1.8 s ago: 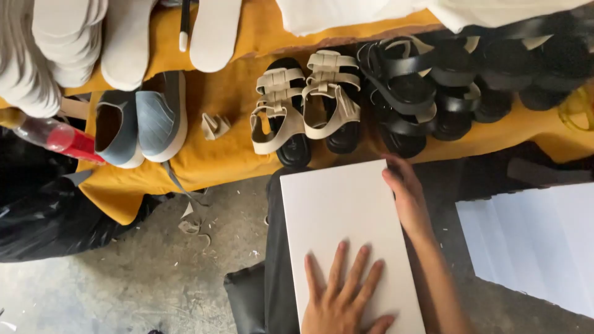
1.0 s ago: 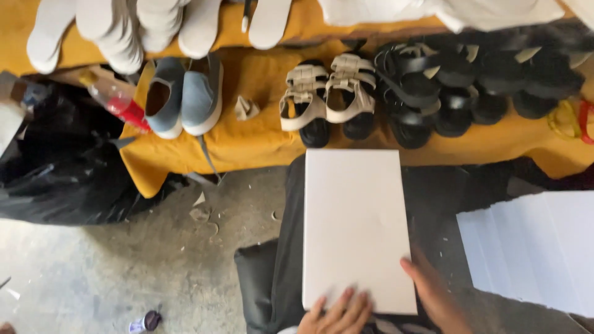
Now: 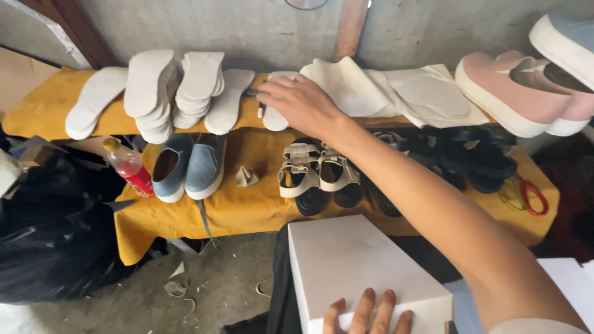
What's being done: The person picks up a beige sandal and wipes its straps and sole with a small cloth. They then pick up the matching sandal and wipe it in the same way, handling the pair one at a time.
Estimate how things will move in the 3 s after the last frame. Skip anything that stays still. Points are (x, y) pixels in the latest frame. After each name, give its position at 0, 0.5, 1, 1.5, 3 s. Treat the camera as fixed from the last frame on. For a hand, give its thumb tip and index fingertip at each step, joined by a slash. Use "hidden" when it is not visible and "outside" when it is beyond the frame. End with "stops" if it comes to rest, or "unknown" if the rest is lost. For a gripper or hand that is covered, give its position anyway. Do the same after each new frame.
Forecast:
white shoebox: (360, 281) (356, 277) (365, 266) (371, 255) (357, 255)
black pen with white end: (262, 102) (256, 113) (367, 97) (508, 319) (466, 294)
left hand: outside/(405, 311) (412, 315)/(408, 305) (397, 298)/(405, 281) (404, 282)/(412, 275) (408, 302)/(406, 283)
right hand: (284, 102)/(256, 96) (267, 103)/(255, 110) (383, 101)/(372, 106) (446, 289)/(463, 292) (428, 272)/(424, 273)

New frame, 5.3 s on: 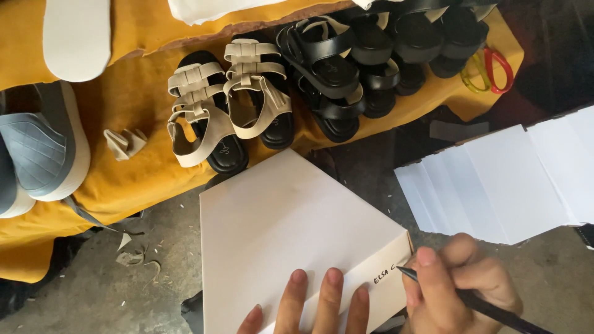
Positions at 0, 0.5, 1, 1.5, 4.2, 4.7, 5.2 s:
black pen with white end: (483, 306) (480, 309) (495, 300) (500, 302) hidden hidden hidden
left hand: (373, 305)/(359, 287) (383, 313)/(357, 289) (384, 319)/(361, 286) (379, 319)/(362, 286) unknown
right hand: (414, 250)/(420, 253) (431, 250)/(423, 253) (428, 240)/(452, 283) (434, 239)/(457, 281) unknown

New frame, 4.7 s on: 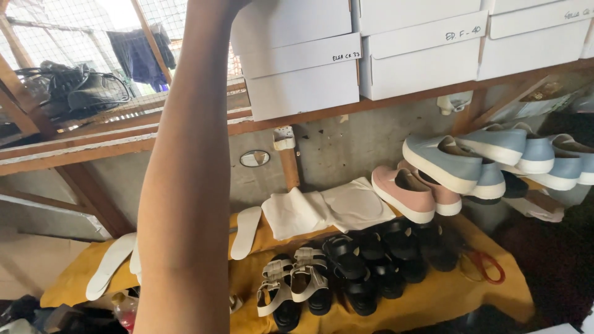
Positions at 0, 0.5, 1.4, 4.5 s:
black pen with white end: hidden hidden outside (213, 243)

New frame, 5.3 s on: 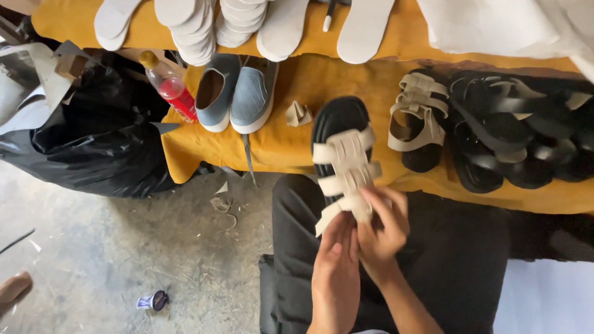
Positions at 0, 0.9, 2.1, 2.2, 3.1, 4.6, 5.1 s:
beige strappy sandal with black sole: (345, 167) (317, 245) (352, 257) stops
small beige cloth: (298, 114) (298, 114) (373, 197) (385, 214) (385, 235) (408, 301) (402, 297)
left hand: (338, 248)/(340, 214) (309, 270)/(314, 248) (346, 242)/(327, 206) (364, 242)/(348, 202) (358, 246)/(354, 239) (378, 278)/(372, 253) (396, 294)/(383, 265)
right hand: (365, 197)/(366, 187) (362, 271)/(352, 271) (392, 192)/(396, 179) (404, 215)/(406, 193) (413, 245)/(404, 237) (433, 292)/(432, 276) (409, 298)/(411, 278)

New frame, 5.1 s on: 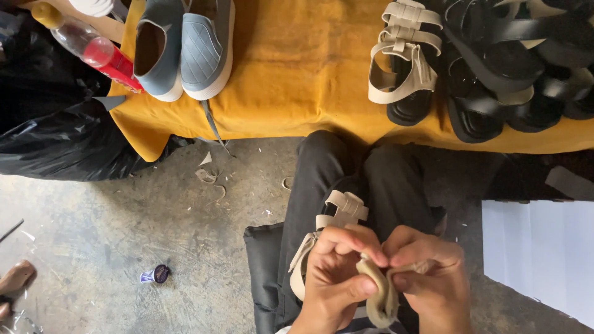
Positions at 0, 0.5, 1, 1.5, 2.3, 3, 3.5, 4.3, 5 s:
beige strappy sandal with black sole: (332, 227) (332, 227) (331, 231) (320, 219) (356, 221) (358, 226) (363, 221) stops
small beige cloth: (381, 289) (381, 261) (387, 189) (343, 194) (378, 238) (407, 235) (362, 243) (353, 258) (355, 279)
left hand: (375, 286)/(360, 250) (359, 259)/(349, 204) (322, 271)/(310, 249) (325, 245)/(333, 223) (343, 228)/(361, 212) (335, 225)/(358, 210) (343, 229)/(360, 212) (319, 213)/(360, 201) (304, 219)/(352, 199)
right hand: (392, 282)/(394, 261) (397, 248)/(378, 238) (395, 189)/(389, 186) (338, 192)/(339, 187) (381, 244)/(364, 228) (380, 233)/(374, 226) (364, 238)/(357, 227) (358, 260)/(347, 243) (357, 273)/(347, 264)

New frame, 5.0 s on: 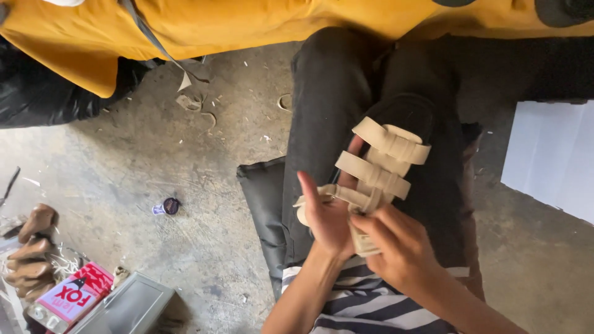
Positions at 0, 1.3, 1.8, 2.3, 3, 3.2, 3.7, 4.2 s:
small beige cloth: (364, 238) (374, 227) (371, 213) (367, 217) (356, 250) (433, 231) (362, 219) (359, 215)
left hand: (296, 171)/(361, 135) (295, 173)/(357, 135) (298, 173)/(359, 132) (303, 180)/(353, 131) (287, 181)/(347, 140) (296, 181)/(352, 143) (334, 180)/(368, 152) (337, 170)/(370, 154)
right hand: (366, 230)/(353, 221) (368, 212)/(365, 207) (369, 203)/(366, 197) (369, 206)/(361, 198) (361, 235)/(350, 229) (392, 223)/(398, 214) (362, 211)/(357, 203) (363, 195)/(346, 197)

